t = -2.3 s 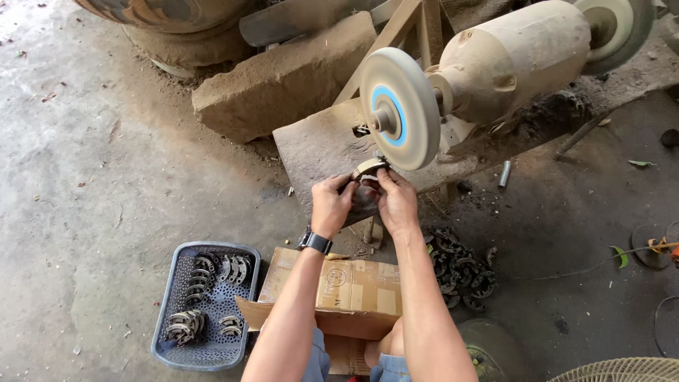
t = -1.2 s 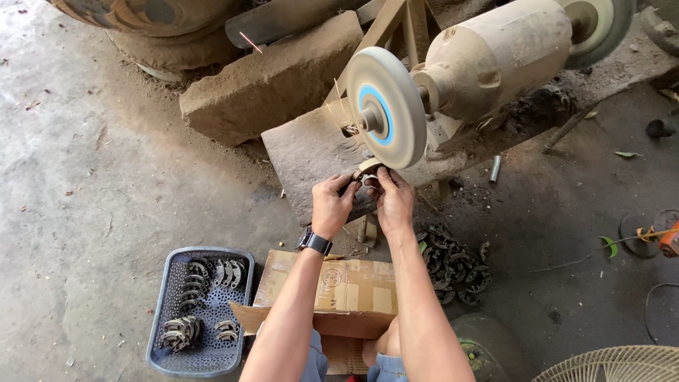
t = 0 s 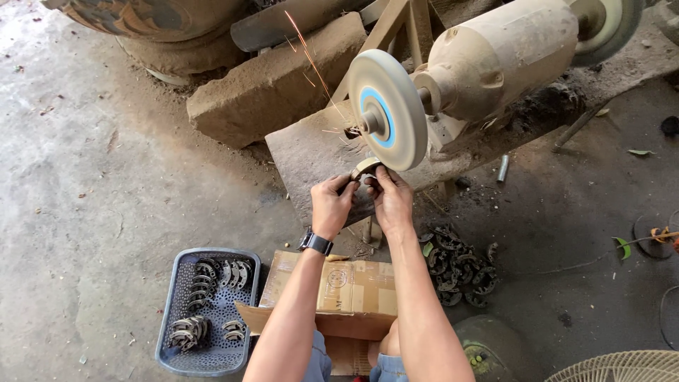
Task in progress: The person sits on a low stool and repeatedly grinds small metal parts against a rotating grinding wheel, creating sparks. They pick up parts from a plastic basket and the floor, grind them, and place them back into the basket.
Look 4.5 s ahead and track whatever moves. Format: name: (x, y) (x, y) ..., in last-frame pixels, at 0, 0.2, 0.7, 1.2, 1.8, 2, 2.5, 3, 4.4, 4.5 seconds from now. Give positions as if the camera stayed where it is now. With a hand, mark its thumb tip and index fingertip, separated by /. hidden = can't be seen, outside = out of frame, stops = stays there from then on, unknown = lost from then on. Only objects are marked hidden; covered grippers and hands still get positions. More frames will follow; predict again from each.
curved metal brake shoe: (366, 164) (367, 164) (366, 167) (382, 172) (387, 171) (388, 172) (389, 174) (392, 170) (381, 169) (384, 170)
left hand: (355, 183)/(351, 175) (357, 182)/(353, 174) (355, 185)/(352, 177) (370, 177)/(367, 174) (377, 172)/(376, 166) (380, 173)/(378, 165) (380, 175)/(378, 169) (381, 175)/(378, 167) (370, 180)/(367, 170) (372, 180)/(370, 169)
right hand: (380, 168)/(376, 165) (382, 167)/(378, 163) (380, 171)/(374, 167) (401, 175)/(394, 172) (406, 170)/(398, 166) (410, 169)/(400, 165) (412, 169)/(402, 165) (412, 170)/(402, 167) (401, 172)/(395, 170) (403, 171)/(395, 169)

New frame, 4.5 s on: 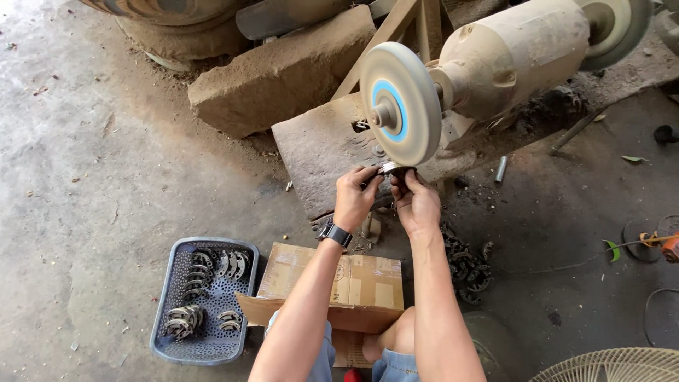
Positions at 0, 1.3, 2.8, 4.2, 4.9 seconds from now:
curved metal brake shoe: (393, 168) (385, 168) (378, 162) (399, 162) (384, 166)
left hand: (380, 178)/(378, 166) (373, 176)/(372, 167) (362, 175)/(361, 164) (386, 161)/(387, 162) (377, 184)/(378, 181)
right hand: (411, 169)/(403, 167) (404, 172)/(396, 167) (390, 169)/(383, 163) (415, 168)/(404, 166) (399, 164)/(393, 162)

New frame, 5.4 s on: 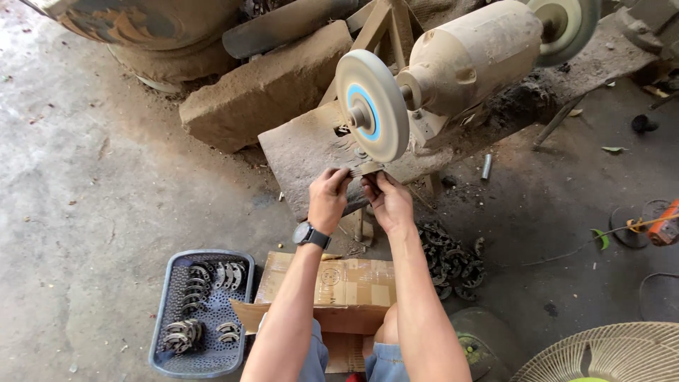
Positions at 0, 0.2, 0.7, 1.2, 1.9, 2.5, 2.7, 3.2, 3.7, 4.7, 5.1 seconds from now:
curved metal brake shoe: (366, 170) (373, 167) (367, 167) (341, 183) (210, 259) (226, 275) (223, 297) (185, 338) (191, 325) (171, 348) (171, 348)
left hand: (348, 179)/(350, 170) (355, 171)/(359, 162) (350, 175)/(353, 165) (326, 204)/(324, 194) (220, 279)/(212, 268) (234, 281)/(230, 283) (229, 307)/(225, 306) (194, 339)/(187, 343) (202, 330)/(198, 329) (453, 268)/(456, 242) (454, 250)/(460, 226)
right hand: (381, 172)/(373, 168) (390, 172)/(383, 169) (383, 170)/(378, 166) (355, 181)/(348, 179) (220, 251)/(218, 250) (228, 259)/(229, 255) (232, 258)/(234, 256) (233, 268)/(234, 264) (210, 275)/(212, 269) (478, 235)/(476, 235) (456, 240)/(459, 239)

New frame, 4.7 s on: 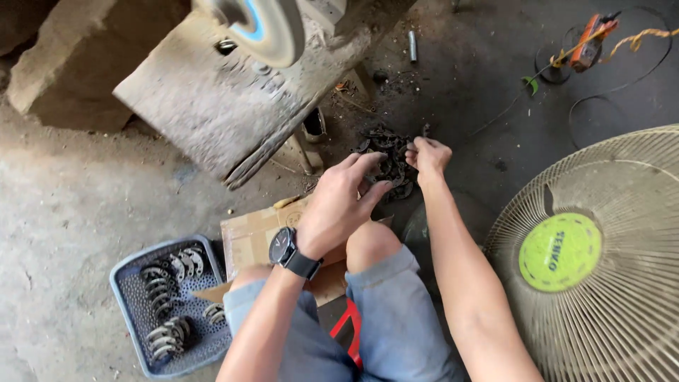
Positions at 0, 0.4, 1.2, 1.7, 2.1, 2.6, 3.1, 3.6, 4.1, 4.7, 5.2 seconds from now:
curved metal brake shoe: hidden hidden (374, 140) (286, 129) (269, 124) (259, 124) (257, 124) (246, 123) (258, 126) (262, 124) (255, 123)
left hand: (387, 187)/(381, 155) (384, 165)/(381, 135) (341, 164)/(335, 148) (280, 152)/(283, 159) (252, 141)/(243, 133) (242, 133)/(238, 135) (240, 134)/(234, 129) (231, 143)/(223, 134) (239, 132)/(237, 130) (243, 126)/(238, 123) (237, 135)/(233, 129)
right hand: (416, 138)/(414, 138) (401, 152)/(403, 149) (373, 134)/(370, 135) (306, 117)/(297, 122) (293, 117)/(288, 115) (286, 119)/(279, 118) (282, 116)/(274, 116) (274, 121)/(265, 119) (288, 119)/(278, 118) (288, 113)/(274, 115) (284, 118)/(271, 119)

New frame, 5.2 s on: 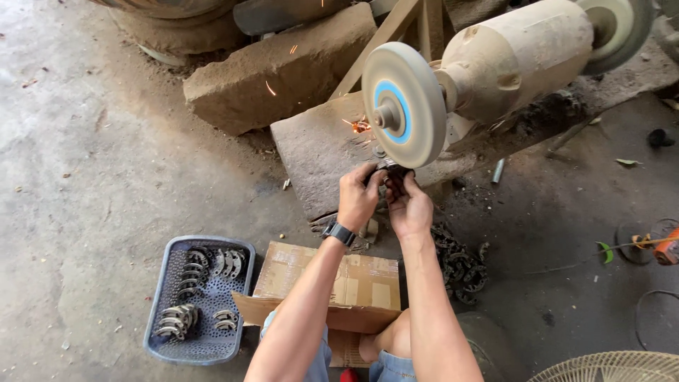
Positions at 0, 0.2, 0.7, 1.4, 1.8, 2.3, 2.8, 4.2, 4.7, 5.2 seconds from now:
curved metal brake shoe: (393, 168) (388, 168) (400, 172) (394, 172) (395, 171) (401, 171) (379, 167) stops
left hand: (382, 172)/(380, 166) (376, 177)/(375, 168) (392, 173)/(386, 166) (386, 178)/(380, 170) (383, 175)/(379, 166) (389, 177)/(386, 168) (363, 178)/(360, 169) (360, 181)/(357, 171) (367, 182)/(363, 173) (369, 183)/(365, 178)
right hand: (412, 173)/(401, 168) (408, 174)/(400, 171) (420, 173)/(409, 169) (414, 172)/(406, 168) (415, 170)/(407, 165) (422, 172)/(413, 165) (396, 172)/(386, 168) (390, 173)/(383, 168) (394, 169)/(388, 164) (396, 166)/(390, 161)

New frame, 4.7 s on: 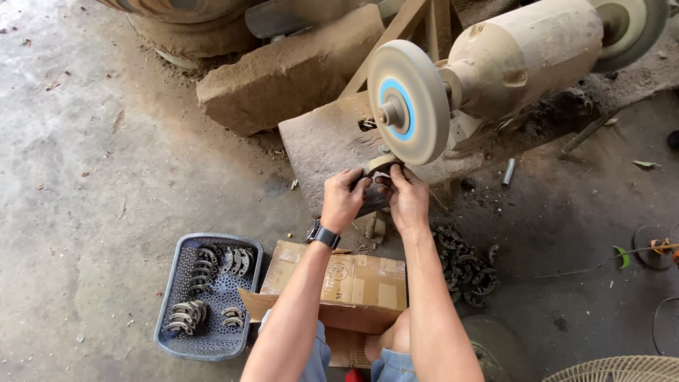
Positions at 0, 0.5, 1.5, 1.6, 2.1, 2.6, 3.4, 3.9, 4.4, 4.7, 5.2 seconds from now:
curved metal brake shoe: (380, 163) (378, 164) (385, 164) (388, 166) (372, 164) (375, 161) (392, 166) (403, 166) (385, 166) (381, 164) (399, 163)
left hand: (369, 180)/(364, 171) (371, 180)/(367, 175) (378, 176)/(372, 167) (383, 173)/(377, 164) (359, 182)/(357, 173) (364, 179)/(360, 169) (378, 173)/(374, 164) (389, 168)/(388, 167) (380, 183)/(377, 186) (371, 184)/(368, 182) (378, 171)/(384, 157)
right hand: (396, 166)/(389, 162) (398, 164)/(392, 159) (402, 166)/(397, 162) (410, 166)/(403, 161) (386, 169)/(380, 165) (389, 165)/(382, 162) (407, 173)/(398, 169) (418, 170)/(408, 170) (401, 162)/(396, 162) (394, 166)/(387, 165) (413, 170)/(407, 166)

